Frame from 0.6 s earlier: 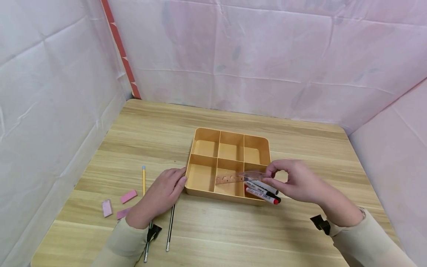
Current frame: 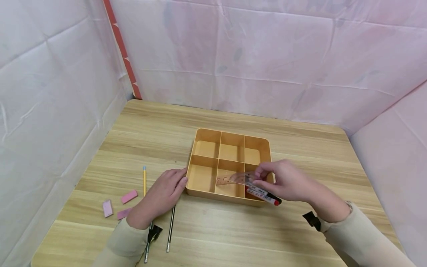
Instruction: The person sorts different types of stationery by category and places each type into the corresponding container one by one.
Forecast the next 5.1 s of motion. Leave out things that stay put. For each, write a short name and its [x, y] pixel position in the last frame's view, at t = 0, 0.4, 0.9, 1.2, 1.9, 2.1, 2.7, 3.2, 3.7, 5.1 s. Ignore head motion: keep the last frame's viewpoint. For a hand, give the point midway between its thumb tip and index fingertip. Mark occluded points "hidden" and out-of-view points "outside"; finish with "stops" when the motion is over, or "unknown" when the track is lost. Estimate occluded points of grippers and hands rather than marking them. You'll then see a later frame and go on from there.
clear plastic protractor: [242, 179] [235, 181] [230, 183] [229, 184] [229, 186] [229, 186] [231, 187] [225, 183] stops
right hand: [263, 186] [255, 188] [249, 187] [246, 187] [245, 190] [245, 190] [243, 189] [251, 184] [276, 179] [284, 191]

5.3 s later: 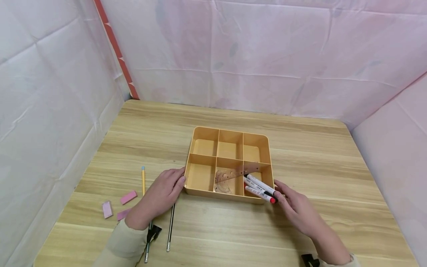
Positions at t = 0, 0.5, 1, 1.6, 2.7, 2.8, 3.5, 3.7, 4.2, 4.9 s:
yellow pencil: [143, 186] [143, 186] [143, 186] [143, 186] [143, 186] [143, 186] [143, 186] [143, 186] [153, 192] [154, 188]

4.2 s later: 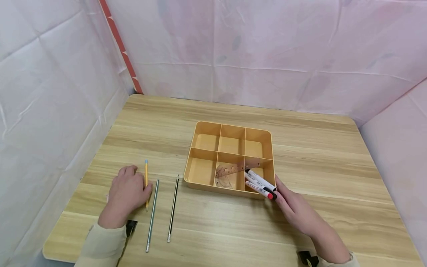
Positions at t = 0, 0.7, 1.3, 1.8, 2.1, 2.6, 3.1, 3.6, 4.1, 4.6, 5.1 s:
yellow pencil: [146, 185] [147, 181] [149, 171] [152, 167] [156, 164] [159, 158] [173, 157] [189, 156] [193, 158] [201, 159] [201, 162]
left hand: [148, 190] [146, 192] [148, 186] [151, 183] [153, 180] [155, 174] [168, 170] [180, 167] [186, 167] [192, 167] [191, 170]

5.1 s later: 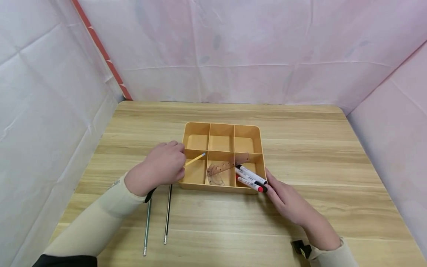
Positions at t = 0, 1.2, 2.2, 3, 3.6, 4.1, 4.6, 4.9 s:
yellow pencil: [191, 162] [195, 168] [191, 170] stops
left hand: [181, 170] [189, 170] [191, 165] [159, 166] [150, 184] [152, 193] [152, 206] [152, 207]

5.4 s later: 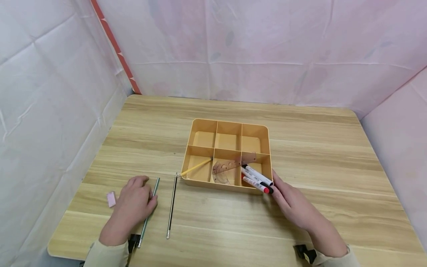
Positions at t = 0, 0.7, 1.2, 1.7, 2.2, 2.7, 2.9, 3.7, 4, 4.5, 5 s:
teal green pencil: [148, 212] [149, 212] [148, 210] [147, 202] [147, 195] [149, 186] [152, 180] [169, 162] [175, 159] [183, 156] [187, 154]
left hand: [156, 203] [151, 210] [150, 208] [149, 202] [151, 193] [154, 181] [157, 175] [170, 165] [176, 161] [182, 160] [185, 158]

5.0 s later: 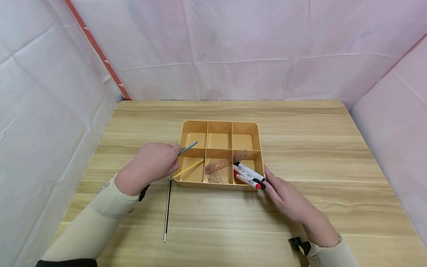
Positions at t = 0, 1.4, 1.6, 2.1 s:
teal green pencil: [177, 156] [188, 155] [187, 156] hidden

